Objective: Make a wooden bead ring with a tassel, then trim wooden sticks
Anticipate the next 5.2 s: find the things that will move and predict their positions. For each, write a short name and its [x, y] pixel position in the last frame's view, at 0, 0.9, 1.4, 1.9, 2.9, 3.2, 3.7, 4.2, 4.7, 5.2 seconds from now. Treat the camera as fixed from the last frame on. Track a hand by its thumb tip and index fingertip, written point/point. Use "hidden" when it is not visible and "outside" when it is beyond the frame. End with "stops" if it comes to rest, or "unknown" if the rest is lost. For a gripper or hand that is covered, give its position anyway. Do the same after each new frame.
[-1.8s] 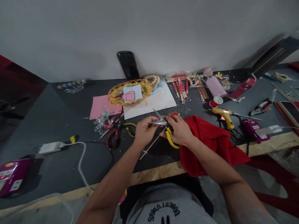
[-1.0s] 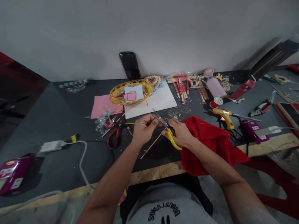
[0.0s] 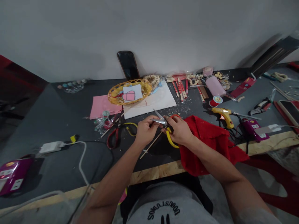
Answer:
scissors with yellow and red handles and shiny blades: [168, 126] [168, 127] [169, 126] [173, 121] [177, 119] [177, 119] [173, 121] [170, 124] stops
short wooden stick: hidden hidden hidden hidden [159, 127] [159, 125] [144, 126] [149, 130] stops
left hand: [160, 121]/[161, 123] [160, 121]/[161, 123] [160, 120]/[160, 126] [159, 120]/[160, 121] [167, 126]/[168, 125] [163, 123]/[164, 123] [153, 116]/[151, 114] [157, 121]/[153, 118] [159, 122]/[153, 119] [159, 120]/[149, 119]
right hand: [162, 130]/[163, 117] [161, 131]/[162, 118] [161, 133]/[162, 122] [165, 128]/[166, 114] [169, 124]/[169, 116] [168, 124]/[168, 115] [166, 126]/[167, 117] stops

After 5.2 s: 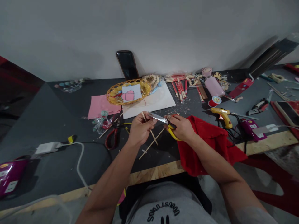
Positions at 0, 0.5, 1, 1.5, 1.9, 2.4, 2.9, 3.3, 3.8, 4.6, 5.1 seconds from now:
short wooden stick: [150, 129] [149, 129] [149, 128] [137, 130] [138, 131] [140, 128] hidden hidden hidden hidden hidden
left hand: [159, 120]/[149, 119] [157, 122]/[149, 117] [157, 120]/[146, 117] [151, 122]/[154, 121] [151, 123]/[154, 120] [151, 118]/[153, 115] [158, 119]/[159, 119] [157, 120]/[159, 123] [156, 123]/[157, 128] [157, 118]/[158, 119] [157, 120]/[160, 121]
right hand: [166, 125]/[164, 117] [164, 130]/[163, 118] [165, 128]/[164, 120] [166, 124]/[166, 116] [166, 124]/[165, 116] [166, 124]/[166, 115] [162, 128]/[164, 116] stops

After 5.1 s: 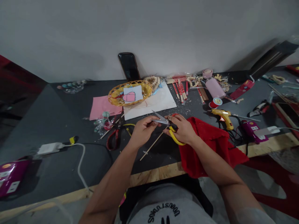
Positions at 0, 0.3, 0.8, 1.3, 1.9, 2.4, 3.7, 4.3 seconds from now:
right hand: [163, 131]/[164, 118] [164, 133]/[164, 120] [164, 128]/[166, 120] [165, 126]/[167, 115] [167, 125]/[170, 111] [162, 131]/[165, 117] [161, 131]/[163, 119] [161, 133]/[163, 119]

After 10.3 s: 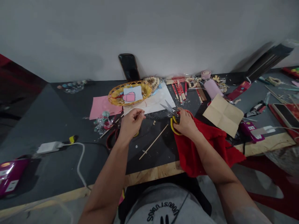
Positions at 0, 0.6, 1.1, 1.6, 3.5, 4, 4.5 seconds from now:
short wooden stick: [133, 119] [154, 135] [145, 139] stops
creased brown paper sheet: [223, 115] [223, 115] [225, 115] [173, 85] hidden [143, 88] [99, 97]
yellow woven basket: [130, 94] [130, 94] [130, 94] [130, 94] [134, 88] [158, 89] [172, 89]
left hand: [145, 114]/[146, 114] [162, 133]/[162, 133] [156, 125]/[156, 125] [103, 102]/[104, 99] unknown
right hand: [173, 122]/[177, 109] [179, 119]/[181, 119] [212, 117]/[211, 111] [172, 99]/[164, 86] [151, 90]/[150, 92] [172, 89]/[171, 90] [188, 90]/[188, 90]

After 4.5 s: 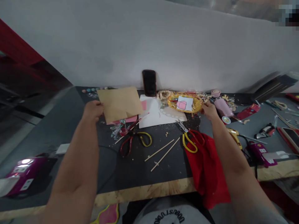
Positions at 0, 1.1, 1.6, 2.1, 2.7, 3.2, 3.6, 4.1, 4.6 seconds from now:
scissors with yellow and red handles and shiny blades: [187, 134] [187, 134] [187, 134] [187, 134] [187, 134] [187, 133] [189, 135] [201, 126] hidden
short wooden stick: [159, 151] [159, 151] [159, 151] [159, 151] [159, 151] [164, 150] [157, 140] [154, 138] [155, 135]
creased brown paper sheet: [120, 105] [126, 107] stops
white card with pink drawing: [185, 103] hidden [168, 102] [125, 107] [127, 108] stops
left hand: [106, 106]/[106, 106] [159, 102]/[157, 95] [163, 106]/[160, 97] [123, 109]/[119, 105] [166, 139]/[166, 139] [171, 142]/[170, 143] [166, 133]/[167, 131] [167, 129]/[167, 130] [168, 126]/[168, 126]

